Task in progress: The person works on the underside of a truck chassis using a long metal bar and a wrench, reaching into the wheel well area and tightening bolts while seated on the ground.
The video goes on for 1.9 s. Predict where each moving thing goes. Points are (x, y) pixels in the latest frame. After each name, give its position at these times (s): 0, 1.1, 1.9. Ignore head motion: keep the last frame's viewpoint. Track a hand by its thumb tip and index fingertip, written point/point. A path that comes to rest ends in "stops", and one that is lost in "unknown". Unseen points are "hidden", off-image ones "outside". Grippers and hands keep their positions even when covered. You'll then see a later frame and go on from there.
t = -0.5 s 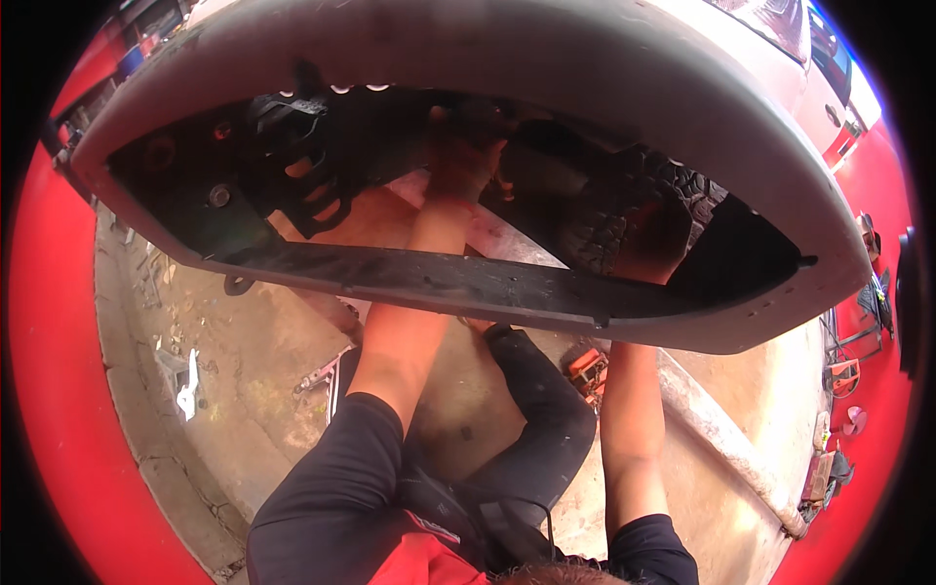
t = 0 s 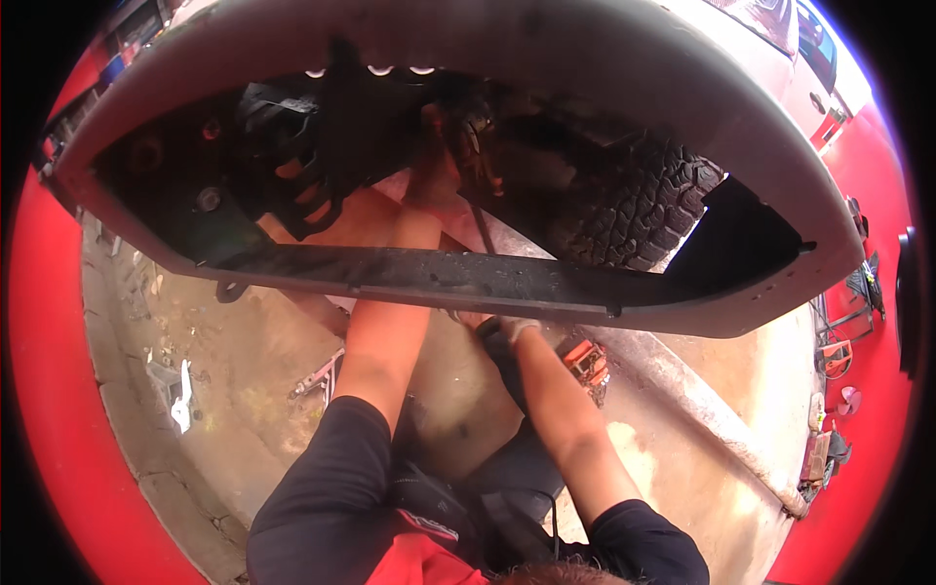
long metal wrench bar: (483, 228) (558, 163) hidden
left hand: (438, 100)/(473, 105) (472, 100)/(481, 104) (456, 104)/(456, 97)
right hand: (504, 270)/(510, 265) (642, 210)/(633, 208) (599, 205)/(617, 197)

